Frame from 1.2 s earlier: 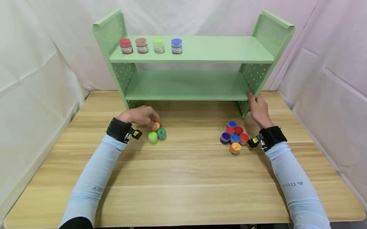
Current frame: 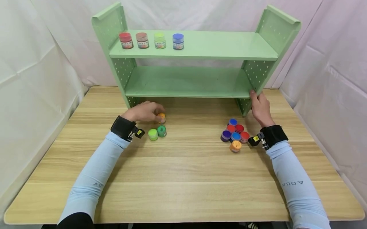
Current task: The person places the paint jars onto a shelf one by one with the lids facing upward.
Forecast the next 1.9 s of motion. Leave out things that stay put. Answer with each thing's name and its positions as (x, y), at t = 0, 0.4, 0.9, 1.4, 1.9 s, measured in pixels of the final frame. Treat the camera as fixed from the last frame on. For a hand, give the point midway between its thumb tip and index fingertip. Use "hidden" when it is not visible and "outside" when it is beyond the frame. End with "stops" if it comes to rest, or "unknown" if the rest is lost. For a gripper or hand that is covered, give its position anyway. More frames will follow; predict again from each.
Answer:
orange paint jar: (161, 118) (162, 118) (165, 114) (176, 105) (189, 71)
left hand: (164, 117) (164, 119) (167, 114) (178, 106) (191, 71)

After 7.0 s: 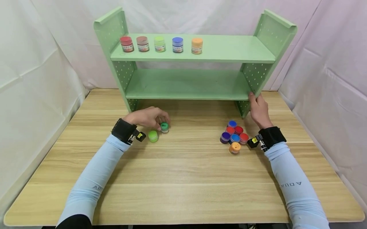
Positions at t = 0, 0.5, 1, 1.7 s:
dark green paint jar: (165, 128) (166, 127) (174, 116) (207, 60)
left hand: (164, 129) (166, 128) (175, 117) (210, 60)

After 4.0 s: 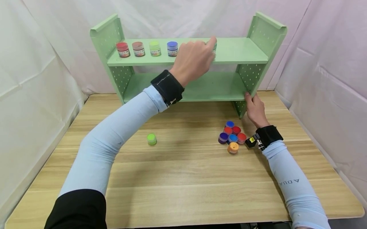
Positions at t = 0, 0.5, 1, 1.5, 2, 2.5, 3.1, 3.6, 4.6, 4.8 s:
lime green paint jar: (152, 139) (152, 139) (152, 139) (152, 139) (150, 139) (151, 139) (158, 132) (162, 128) (163, 127) (166, 125)
left hand: (210, 49) (208, 64) (191, 99) (171, 119) (154, 137) (154, 139) (161, 133) (165, 128) stops

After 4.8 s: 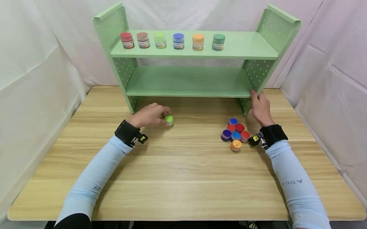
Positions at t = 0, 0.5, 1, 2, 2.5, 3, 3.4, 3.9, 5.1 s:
lime green paint jar: (169, 120) (183, 111) (211, 85) (237, 46) (240, 42) stops
left hand: (169, 122) (184, 111) (212, 84) (241, 44) (243, 42) (244, 41) (241, 42) (214, 71) (116, 69)

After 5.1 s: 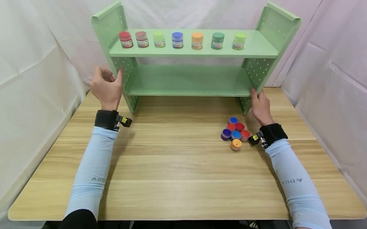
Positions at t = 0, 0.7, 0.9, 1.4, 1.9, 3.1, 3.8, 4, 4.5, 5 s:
blue paint jar: (233, 121) (233, 121) (233, 121) (233, 121) (231, 120) (232, 117) (235, 113) (239, 108) (243, 94) (242, 86)
left hand: (114, 69) (121, 76) stops
right hand: (255, 85) (255, 86) (248, 100) (237, 119) (232, 117) (232, 118) (234, 113) (238, 108) (242, 93) (242, 84)

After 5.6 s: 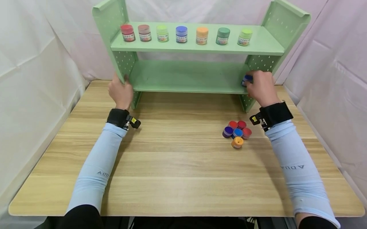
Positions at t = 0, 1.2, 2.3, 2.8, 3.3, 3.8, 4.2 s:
dark red paint jar: (241, 125) (241, 125) (241, 123) (240, 118) stops
right hand: (247, 77) (251, 87) (242, 124) (241, 119) (241, 115) stops

